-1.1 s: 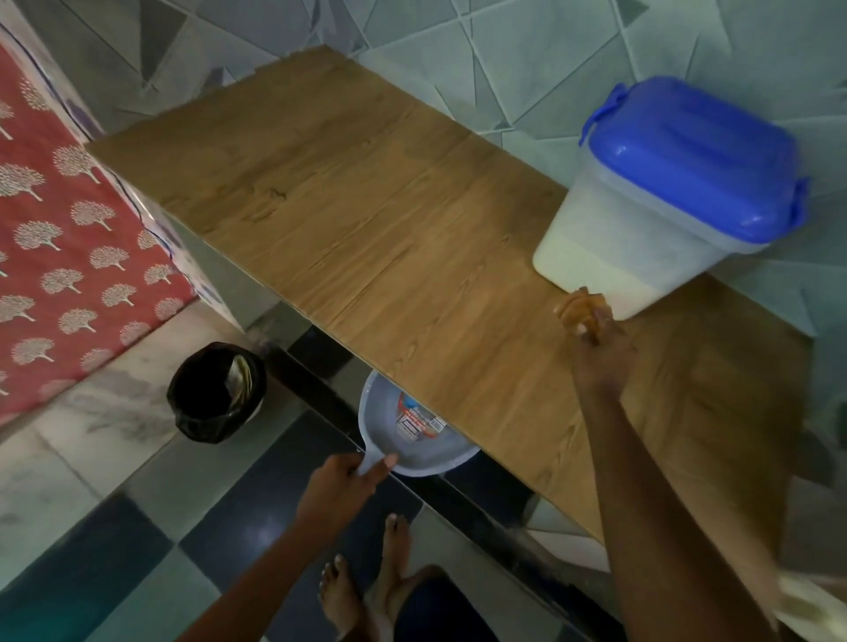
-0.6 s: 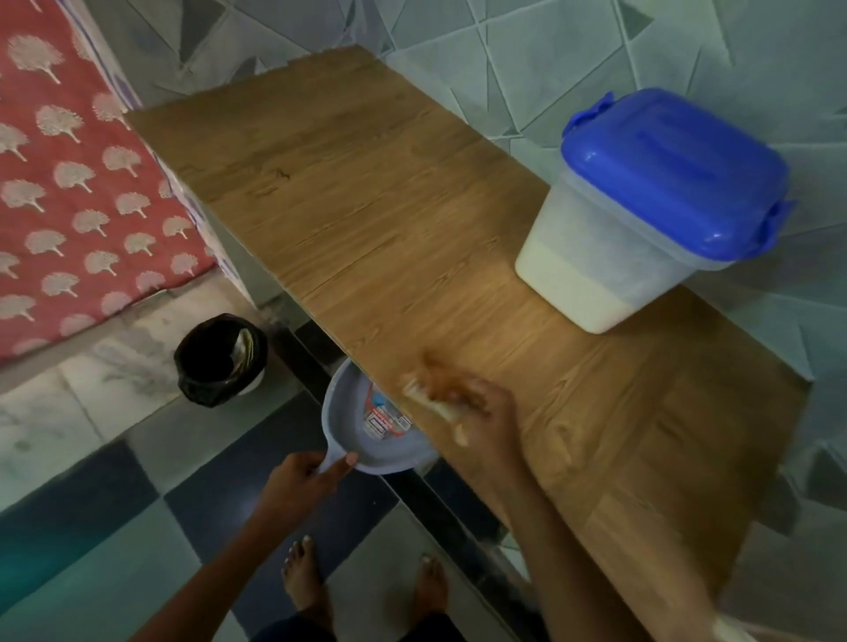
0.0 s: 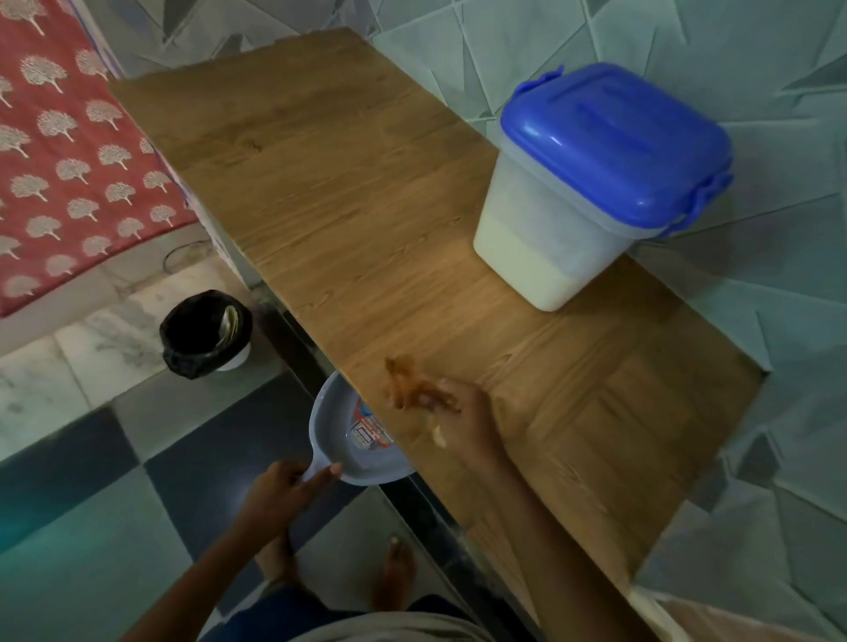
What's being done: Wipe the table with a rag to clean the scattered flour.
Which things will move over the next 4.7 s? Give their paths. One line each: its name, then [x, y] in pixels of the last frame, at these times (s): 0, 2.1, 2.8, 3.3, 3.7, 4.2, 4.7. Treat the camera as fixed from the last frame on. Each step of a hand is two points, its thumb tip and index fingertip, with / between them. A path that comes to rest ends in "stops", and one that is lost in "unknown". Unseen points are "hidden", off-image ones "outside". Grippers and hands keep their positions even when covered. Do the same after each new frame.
orange rag: [414, 388] [463, 415] [473, 425] [592, 420] [497, 476] [413, 482] [321, 483]
lavender plastic dustpan: [357, 434] [383, 464] [404, 491] [416, 501] [409, 505] [394, 520] [255, 490]
left hand: [334, 461]/[315, 493] [371, 498]/[353, 536] [393, 526]/[375, 556] [403, 530]/[381, 563] [390, 536]/[357, 579] [370, 564]/[348, 600] [221, 558]/[207, 600]
right hand: [423, 400]/[413, 383] [447, 450]/[445, 431] [471, 456]/[469, 423] [588, 440]/[587, 420] [511, 478]/[504, 449] [430, 501]/[423, 471] [333, 471]/[329, 453]

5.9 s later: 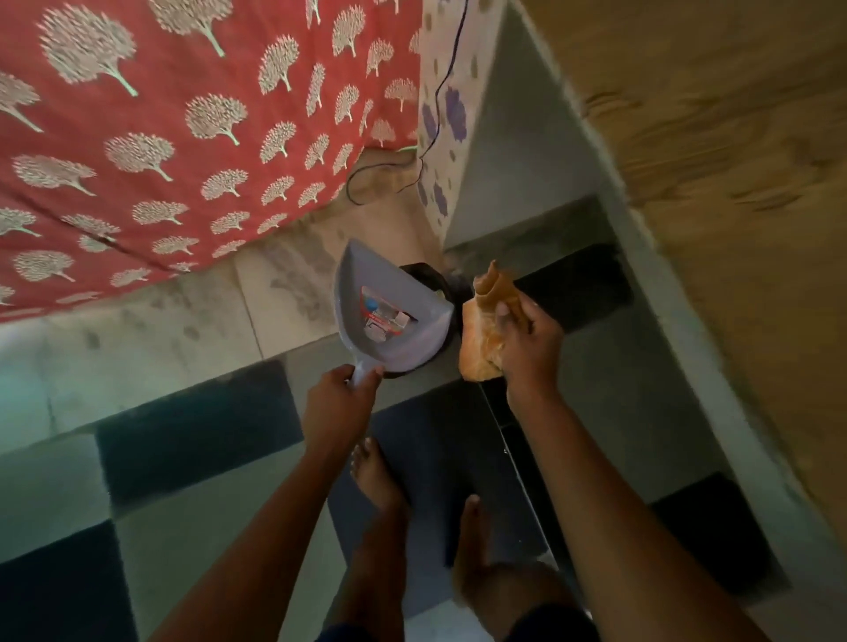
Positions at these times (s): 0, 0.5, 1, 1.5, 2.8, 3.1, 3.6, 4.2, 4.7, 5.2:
orange rag: [487, 324] [441, 317] [443, 318] [435, 319] [428, 313] [430, 318] [437, 306] [535, 387] outside outside
lavender plastic dustpan: [388, 315] [396, 288] [393, 292] [396, 310] [402, 314] [400, 308] [395, 294] stops
left hand: [378, 361]/[368, 398] [376, 331]/[368, 329] [367, 335]/[365, 336] [365, 344]/[365, 340] [395, 362]/[383, 362] [393, 344]/[385, 341] [421, 290]/[449, 298] [510, 348]/[527, 322] outside outside
right hand: [499, 308]/[501, 289] [448, 305]/[451, 294] [448, 306]/[451, 295] [441, 307]/[444, 296] [430, 303]/[434, 293] [437, 308]/[439, 296] [451, 291]/[461, 264] [614, 398]/[690, 343] outside outside

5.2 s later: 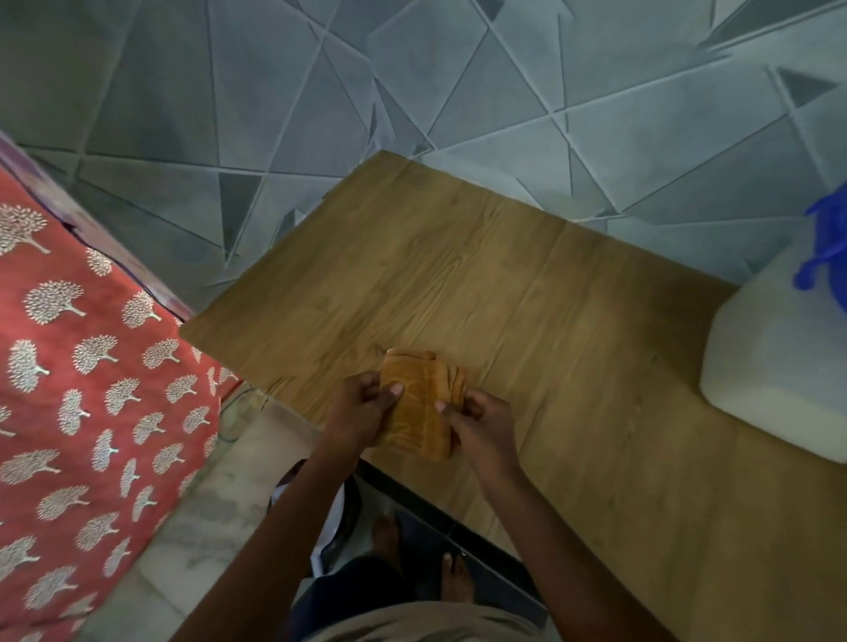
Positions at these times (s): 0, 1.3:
orange rag: [421, 402] [397, 341]
left hand: [399, 381]/[401, 383] [384, 351]/[393, 333]
right hand: [439, 404]/[440, 396] [408, 351]/[426, 343]

